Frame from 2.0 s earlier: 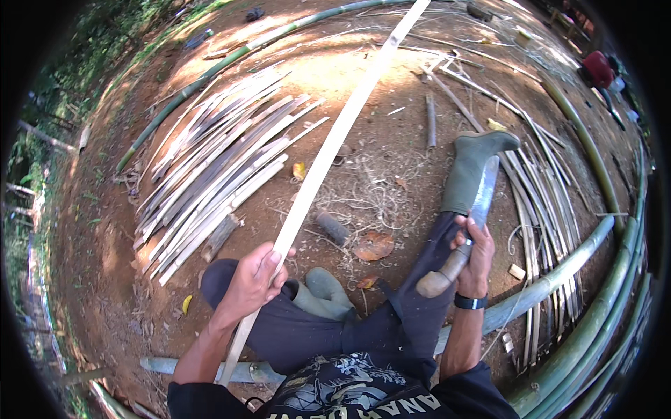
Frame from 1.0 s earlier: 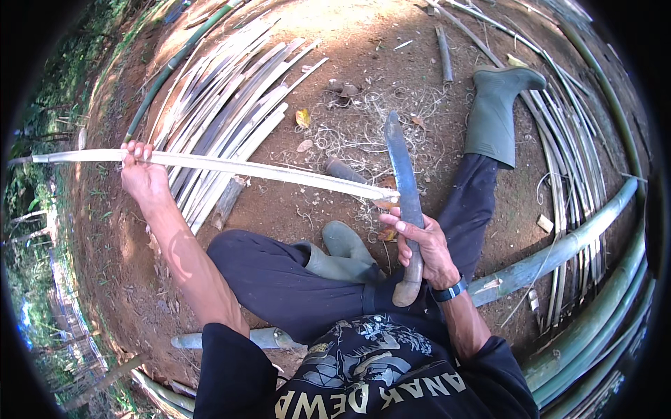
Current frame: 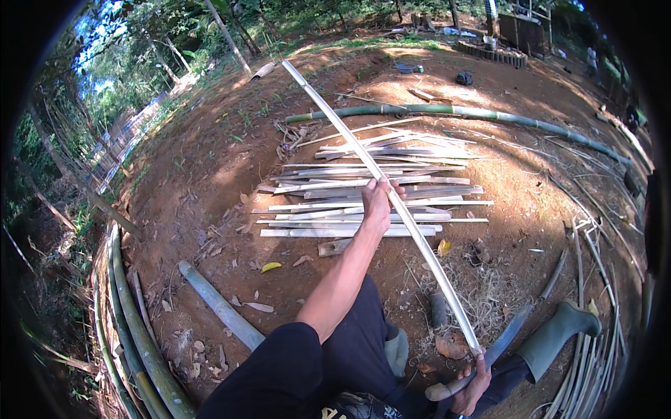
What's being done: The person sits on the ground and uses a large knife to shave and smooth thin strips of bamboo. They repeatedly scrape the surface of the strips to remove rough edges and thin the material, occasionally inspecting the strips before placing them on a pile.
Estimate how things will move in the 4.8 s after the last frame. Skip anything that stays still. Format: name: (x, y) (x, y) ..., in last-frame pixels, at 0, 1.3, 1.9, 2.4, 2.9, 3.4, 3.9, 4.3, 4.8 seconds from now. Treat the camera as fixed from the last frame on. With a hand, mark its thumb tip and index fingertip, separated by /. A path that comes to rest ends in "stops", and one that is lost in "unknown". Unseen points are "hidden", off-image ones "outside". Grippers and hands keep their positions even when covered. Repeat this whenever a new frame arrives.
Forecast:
long thin bamboo strip: (392, 195) (400, 204) (406, 204) (409, 199) (417, 203) (401, 223) (405, 258) (426, 272) (436, 280)
large knife with wooden handle: (493, 354) (456, 363) (459, 362) (465, 363) (478, 364) (472, 363) (454, 363) (468, 366) (477, 373)
left hand: (384, 177)/(391, 177) (382, 170)/(393, 172) (403, 180)/(400, 166) (403, 174)/(404, 168) (405, 175)/(408, 169) (366, 158)/(382, 166) (350, 142)/(375, 152) (394, 151)/(405, 157) (420, 159)/(430, 167)
right hand: (484, 355)/(483, 349) (455, 365)/(447, 363) (457, 365)/(450, 363) (460, 362)/(457, 358) (474, 362)/(474, 355) (467, 357)/(469, 353) (445, 356)/(448, 356) (459, 359)/(463, 357) (470, 365)/(474, 360)

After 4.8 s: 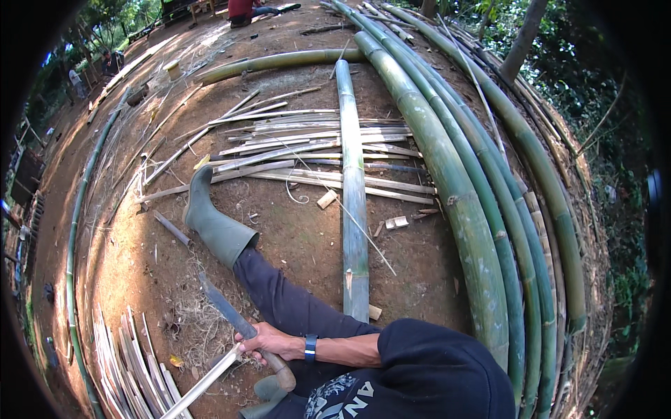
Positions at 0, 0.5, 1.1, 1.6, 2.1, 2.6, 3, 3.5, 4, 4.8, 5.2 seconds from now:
long thin bamboo strip: (189, 398) (185, 397) (180, 403) (181, 405) (188, 417) (178, 418) (176, 417) (164, 410) (158, 407) (146, 411) (147, 412)
large knife with wooden handle: (248, 331) (247, 325) (247, 325) (246, 325) (240, 330) (226, 315) (219, 312) (212, 293) (223, 283) (235, 264) (240, 258)
left hand: (114, 411)/(115, 403) (115, 409)/(118, 402) (118, 417)/(121, 412) outside outside outside outside outside outside outside outside
right hand: (241, 348)/(239, 340) (241, 340)/(234, 333) (243, 342)/(236, 334) (241, 341)/(235, 333) (239, 346)/(235, 338) (224, 334)/(221, 324) (214, 330)/(212, 320) (207, 312)/(206, 300) (217, 298)/(217, 288) (224, 271)/(223, 263) (230, 269)/(228, 262)

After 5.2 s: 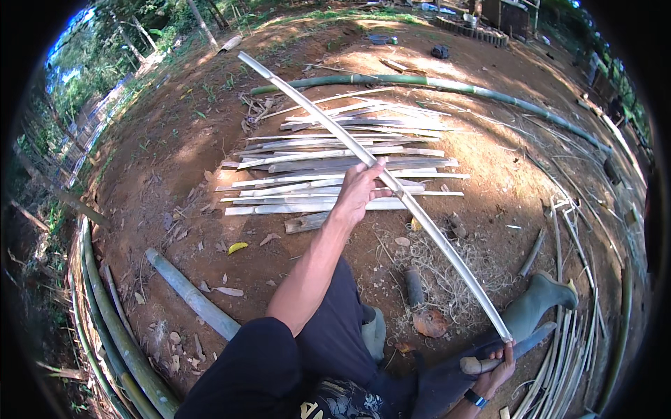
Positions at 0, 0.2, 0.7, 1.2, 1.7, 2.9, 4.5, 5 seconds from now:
long thin bamboo strip: (394, 185) (400, 212) (432, 249) (445, 248) (442, 247) (419, 251) (339, 268) (320, 285)
large knife with wooden handle: (514, 351) (512, 338) (506, 342) (513, 350) (512, 349) (501, 337) (463, 295) (432, 291)
left hand: (380, 159)/(384, 165) (351, 153)/(353, 158) (340, 148)/(349, 147) (356, 151)/(365, 146) (344, 145)/(357, 140) (330, 134)/(341, 132) (290, 246)/(292, 249) (275, 269)/(278, 272)
right hand: (510, 340)/(512, 334) (507, 330)/(510, 324) (504, 335)/(506, 330) (516, 342)/(511, 338) (513, 339)/(511, 335) (496, 330)/(497, 325) (453, 295)/(454, 297) (427, 302)/(429, 299)

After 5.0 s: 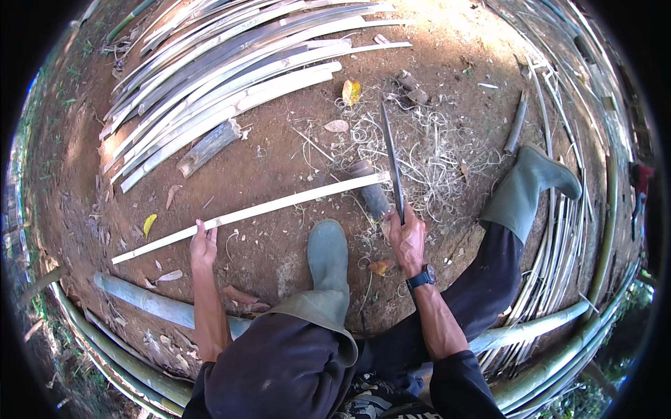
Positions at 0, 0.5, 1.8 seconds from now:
long thin bamboo strip: (255, 211) (221, 220) (474, 412)
large knife with wooden handle: (398, 194) (394, 202) (567, 410)
left hand: (197, 220)/(203, 219) (227, 215)/(224, 213) (362, 236)/(359, 232)
right hand: (395, 212)/(396, 206) (396, 225)/(393, 227) (559, 418)/(546, 415)

